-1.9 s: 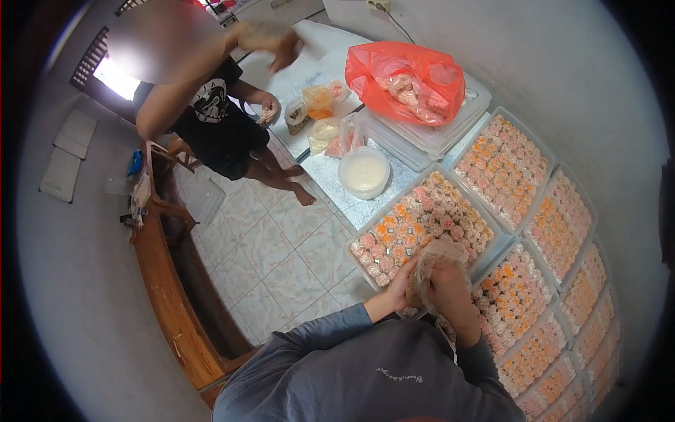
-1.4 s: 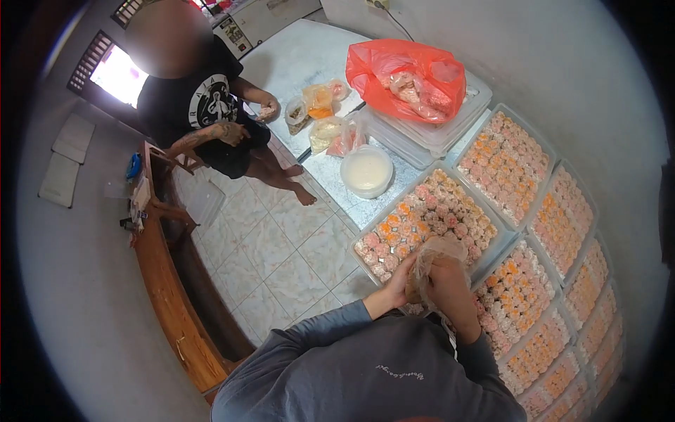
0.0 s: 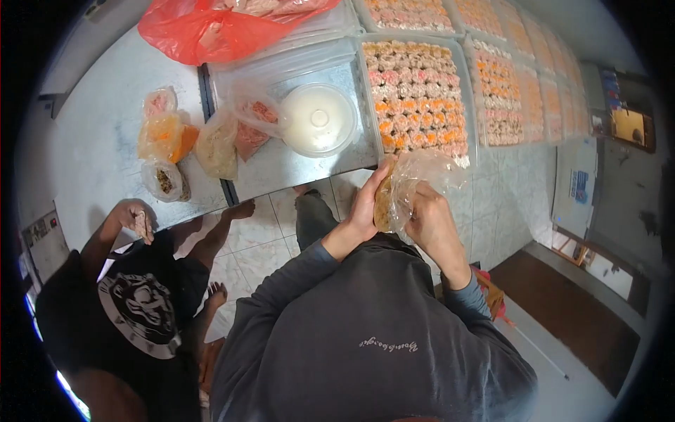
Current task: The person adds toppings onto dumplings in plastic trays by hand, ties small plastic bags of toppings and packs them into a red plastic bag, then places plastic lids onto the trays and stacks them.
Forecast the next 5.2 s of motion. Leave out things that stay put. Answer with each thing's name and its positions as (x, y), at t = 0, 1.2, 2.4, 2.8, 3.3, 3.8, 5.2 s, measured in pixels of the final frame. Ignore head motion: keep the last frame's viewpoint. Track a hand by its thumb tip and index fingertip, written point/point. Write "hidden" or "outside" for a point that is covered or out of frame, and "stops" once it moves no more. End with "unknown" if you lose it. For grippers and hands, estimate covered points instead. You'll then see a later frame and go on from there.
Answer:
clear plastic bag of brown topping: (406, 192) (433, 176) (506, 177) (518, 203) (541, 217) (528, 202) (494, 159)
left hand: (379, 165)/(404, 162) (416, 153)/(438, 152) (494, 188)/(500, 166) (509, 211)/(514, 194) (535, 212)/(545, 201) (520, 197)/(524, 181) (493, 165)/(485, 147)
right hand: (407, 214)/(402, 203) (441, 196)/(439, 184) (538, 192)/(534, 188) (541, 215)/(535, 209) (563, 220)/(559, 217) (561, 208)/(556, 206) outside

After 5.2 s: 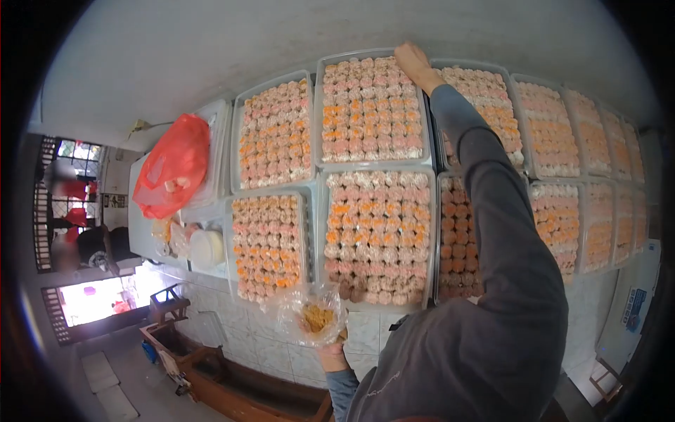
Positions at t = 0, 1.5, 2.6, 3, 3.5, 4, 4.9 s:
clear plastic bag of brown topping: (313, 315) (368, 244) (410, 314) (485, 329) (462, 351) (457, 338) (451, 318)
left hand: (295, 320)/(308, 301) (339, 253)/(360, 234) (395, 320)/(408, 299) (466, 333)/(481, 316) (444, 358)/(456, 346) (439, 342)/(453, 326) (431, 324)/(444, 307)
right hand: (402, 57)/(402, 56) (380, 67)/(381, 69) (430, 335)/(426, 331) (485, 343)/(484, 340) (484, 302)/(481, 299) (477, 94)/(475, 93) (514, 79)/(512, 77)

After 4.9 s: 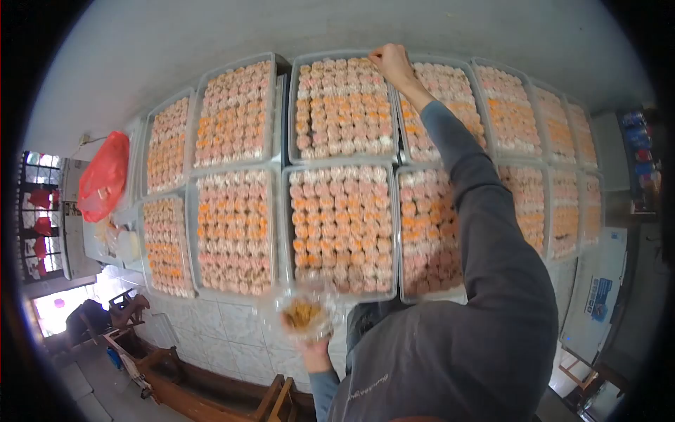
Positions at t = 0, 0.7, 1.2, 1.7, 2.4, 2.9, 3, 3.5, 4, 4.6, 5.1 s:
clear plastic bag of brown topping: (303, 312) (352, 250) (325, 250) (380, 292) (427, 345) (407, 353) (405, 351) (446, 320) (461, 234) (448, 240) (454, 292)
left hand: (280, 317)/(292, 300) (322, 255)/(341, 237) (300, 254)/(312, 238) (362, 299)/(377, 280) (409, 347)/(424, 335) (390, 357)/(403, 346) (387, 355)/(400, 344) (433, 318)/(447, 308) (444, 234)/(453, 219) (438, 242)/(440, 229) (438, 302)/(445, 282)
right hand: (372, 58)/(372, 56) (341, 243)/(342, 243) (340, 61)/(341, 63) (408, 299)/(402, 295) (442, 344)/(438, 341) (461, 284)/(463, 280) (478, 283)/(480, 280) (458, 343)/(457, 339) (494, 222)/(490, 215) (433, 70)/(433, 71) (495, 152)/(502, 153)

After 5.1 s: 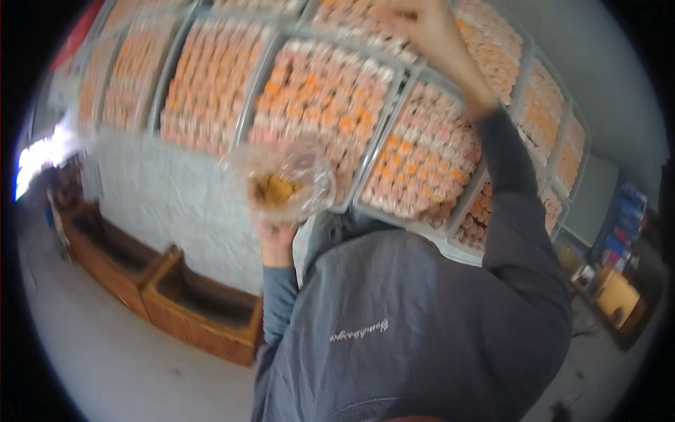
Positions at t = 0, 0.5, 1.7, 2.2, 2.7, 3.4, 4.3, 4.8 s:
clear plastic bag of brown topping: (277, 186) (312, 258) (351, 273) (393, 220) (383, 211) (440, 150) (460, 94) (452, 151)
left hand: (249, 185)/(271, 168) (288, 254)/(307, 245) (338, 260)/(362, 254) (369, 215)/(389, 200) (361, 193)/(381, 186) (429, 126)/(444, 135) (449, 69)/(450, 73) (435, 134)/(453, 131)
right hand: (386, 19)/(399, 27) (301, 277)/(300, 272) (351, 286)/(350, 283) (425, 222)/(422, 215) (442, 106)/(437, 95) (451, 167)/(449, 163) (494, 18)/(493, 17) (547, 99)/(540, 103)

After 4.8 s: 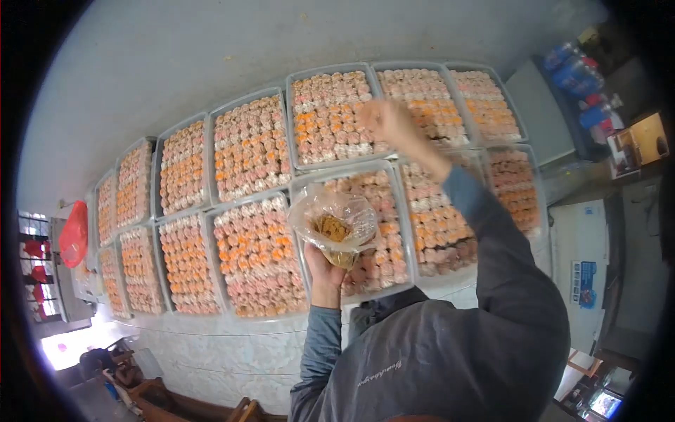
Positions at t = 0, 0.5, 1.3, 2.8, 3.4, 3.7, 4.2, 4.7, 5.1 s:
clear plastic bag of brown topping: (333, 227) (403, 230) (429, 181) (465, 309) (443, 244) (430, 247) (457, 226) (518, 216) (516, 214)
left hand: (307, 228)/(326, 212) (376, 221)/(402, 212) (409, 176)/(415, 170) (448, 310)/(460, 293) (426, 251)/(430, 233) (408, 249)/(416, 235) (439, 227)/(444, 217) (509, 216)/(513, 207) (507, 216)/(511, 205)
right hand: (361, 117)/(364, 124) (408, 249)/(411, 246) (399, 74)/(396, 75) (481, 322)/(479, 319) (458, 210)/(452, 207) (404, 178)/(403, 176) (478, 160)/(476, 159) (533, 220)/(531, 220) (529, 222)/(528, 222)

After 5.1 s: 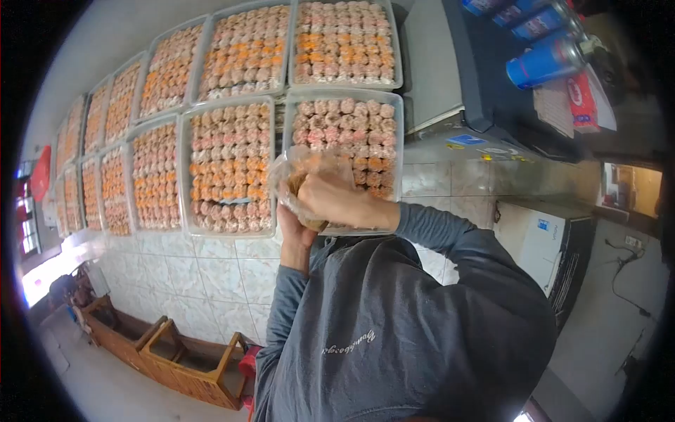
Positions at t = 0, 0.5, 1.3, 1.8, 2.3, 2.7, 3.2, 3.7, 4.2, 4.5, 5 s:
clear plastic bag of brown topping: (307, 187) (305, 208) (214, 220) (197, 197) (190, 199) (199, 175) (267, 91) (267, 71) (241, 81) (225, 111) (172, 221)
left hand: (282, 186)/(301, 173) (276, 207)/(299, 192) (191, 210)/(213, 201) (178, 190)/(195, 179) (171, 197)/(187, 184) (176, 170)/(196, 159) (247, 84)/(273, 78) (240, 62)/(265, 60) (215, 75)/(238, 70) (196, 107)/(221, 98) (151, 221)/(165, 205)
right hand: (310, 204)/(311, 203) (333, 108)/(329, 107) (346, 112)/(348, 117) (196, 214)/(200, 213) (219, 120)/(224, 118) (183, 146)/(183, 139) (270, 102)/(274, 106) (306, 2)/(305, 7) (375, 3)/(377, 6) outside outside

